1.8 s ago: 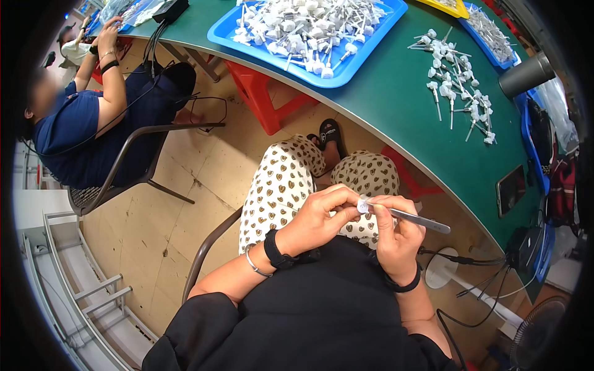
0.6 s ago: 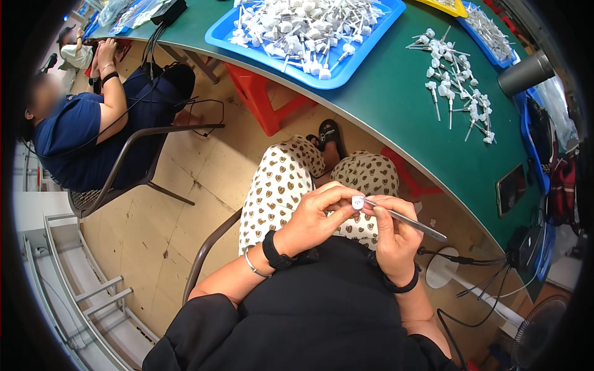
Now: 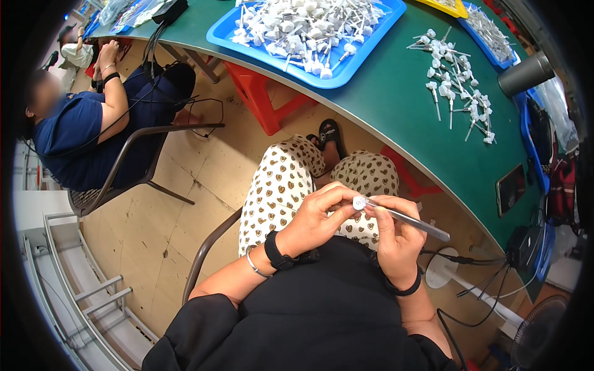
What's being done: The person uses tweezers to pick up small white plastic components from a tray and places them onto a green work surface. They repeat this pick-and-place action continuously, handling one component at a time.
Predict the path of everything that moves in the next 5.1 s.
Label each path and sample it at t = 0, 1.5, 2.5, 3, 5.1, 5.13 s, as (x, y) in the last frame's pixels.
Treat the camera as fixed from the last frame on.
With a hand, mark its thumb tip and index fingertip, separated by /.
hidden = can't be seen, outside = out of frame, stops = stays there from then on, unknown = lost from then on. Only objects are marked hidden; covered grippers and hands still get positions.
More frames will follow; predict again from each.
metal tweezers: (410, 221) (404, 197) (373, 205) (400, 197) (430, 215) (428, 215)
white plastic component with stem: (359, 202) (355, 186) (355, 196) (353, 203) (372, 197) (371, 199)
left hand: (356, 207)/(361, 201) (354, 199)/(359, 175) (354, 207)/(360, 191) (357, 206)/(360, 197) (365, 206)/(372, 197) (363, 207)/(371, 198)
right hand: (374, 208)/(378, 202) (384, 197)/(374, 192) (355, 207)/(353, 209) (384, 199)/(371, 182) (404, 212)/(410, 198) (401, 211)/(406, 198)

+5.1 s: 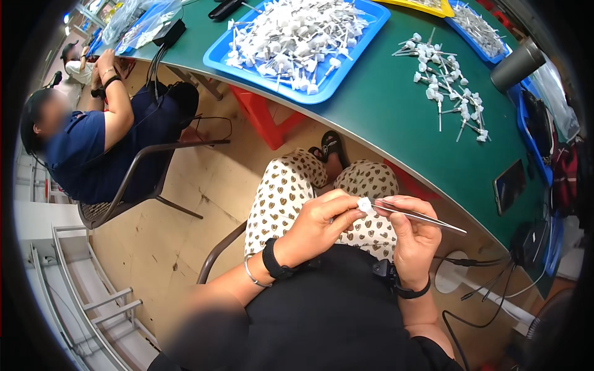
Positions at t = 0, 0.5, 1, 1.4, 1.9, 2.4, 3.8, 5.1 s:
metal tweezers: (420, 217) (406, 216) (410, 212) (409, 211) (407, 215) (410, 217) (409, 215) (410, 222)
white plastic component with stem: (365, 205) (358, 206) (359, 208) (359, 209) stops
right hand: (392, 215)/(396, 202) (374, 210)/(376, 202) (378, 207)/(378, 200) (379, 207)/(379, 201) (373, 212)/(372, 209) (378, 212)/(379, 206) (377, 210)/(378, 205) (374, 216)/(377, 209)

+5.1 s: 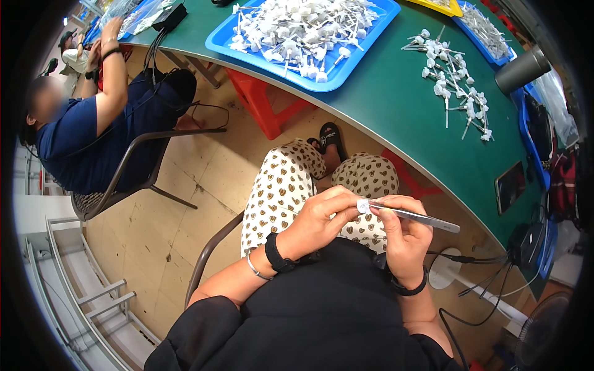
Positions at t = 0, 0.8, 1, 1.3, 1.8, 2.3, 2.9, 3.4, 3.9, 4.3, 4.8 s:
metal tweezers: (416, 217) (412, 217) (410, 219) (398, 225) (414, 212) (420, 211) (474, 221) (482, 226) (448, 210) (409, 213) (407, 211)
white plastic component with stem: (425, 72) (425, 72) (425, 72) (425, 72) (425, 72) (425, 72) (425, 72) (405, 117) (371, 181) (348, 191) (356, 192)
left hand: (357, 211)/(365, 202) (357, 211)/(364, 201) (358, 211)/(365, 201) (353, 215)/(362, 204) (355, 209)/(364, 204) (355, 205)/(364, 200) (397, 38)/(403, 20) (436, 84)/(441, 68) (371, 193)/(377, 184) (353, 197)/(361, 187) (354, 201)/(359, 197)
right hand: (380, 210)/(384, 203) (376, 209)/(379, 202) (372, 209)/(376, 204) (367, 213)/(370, 208) (382, 209)/(386, 199) (394, 206)/(398, 197) (459, 211)/(462, 202) (468, 215)/(468, 207) (432, 205)/(430, 195) (380, 209)/(386, 194) (373, 203)/(378, 192)

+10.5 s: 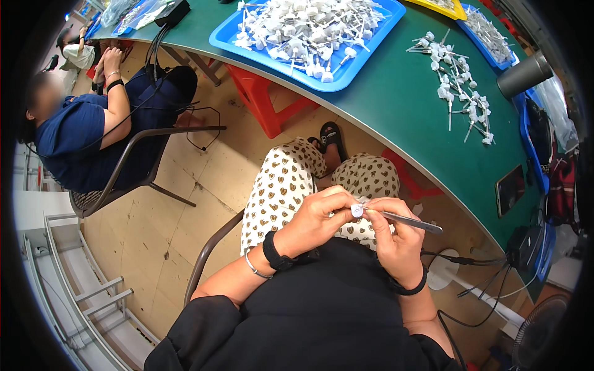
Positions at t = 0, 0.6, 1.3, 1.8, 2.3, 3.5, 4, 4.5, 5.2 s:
metal tweezers: (404, 220) (409, 218) (409, 217) (408, 218) (392, 225) (412, 215) (432, 211) (440, 212) (457, 221)
white plastic component with stem: (356, 211) (358, 207) (358, 207) (359, 208) (356, 214) (358, 200) (370, 164) (384, 151) (378, 177)
left hand: (356, 212)/(359, 208) (357, 212)/(360, 207) (356, 211)/(360, 206) (357, 214)/(360, 208) (354, 216)/(358, 209) (358, 206)/(361, 203) (370, 173)/(375, 175) (386, 157)/(388, 172) (375, 181)/(382, 173)
right hand: (370, 212)/(371, 206) (374, 211)/(376, 203) (376, 209)/(378, 202) (372, 209)/(375, 204) (364, 215)/(365, 209) (382, 211)/(387, 200) (409, 204)/(412, 196) (422, 205)/(423, 198) (439, 213)/(442, 204)

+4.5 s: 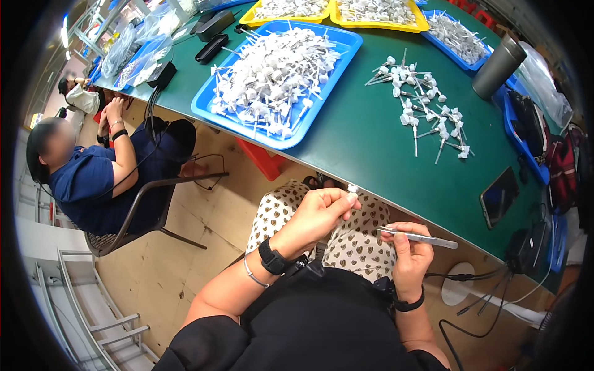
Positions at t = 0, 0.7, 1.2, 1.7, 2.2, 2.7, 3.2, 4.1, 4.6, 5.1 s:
metal tweezers: (418, 237) (435, 245) (429, 247) (427, 246) (442, 246) (467, 260) (482, 255) (405, 243) (391, 241) (392, 241)
white plastic component with stem: (353, 189) (349, 214) (344, 218) (328, 181) hidden hidden hidden hidden hidden hidden
white plastic component with stem: hidden hidden hidden hidden hidden hidden (427, 128) (351, 229) stops
left hand: (355, 195)/(360, 208) (347, 219)/(354, 210) (344, 227)/(353, 217) (323, 186)/(331, 171) (423, 146)/(432, 131) (444, 148)/(447, 142) (423, 137)/(424, 128) (354, 236)/(361, 228) (346, 231)/(355, 221) (348, 233)/(353, 226)
right hand: (398, 233)/(399, 227) (415, 239)/(418, 230) (407, 242)/(411, 234) (403, 241)/(407, 234) (419, 240)/(423, 233) (448, 252)/(454, 244) (467, 249)/(469, 241) (372, 237)/(379, 224) (357, 234)/(360, 225) (358, 232)/(360, 226)

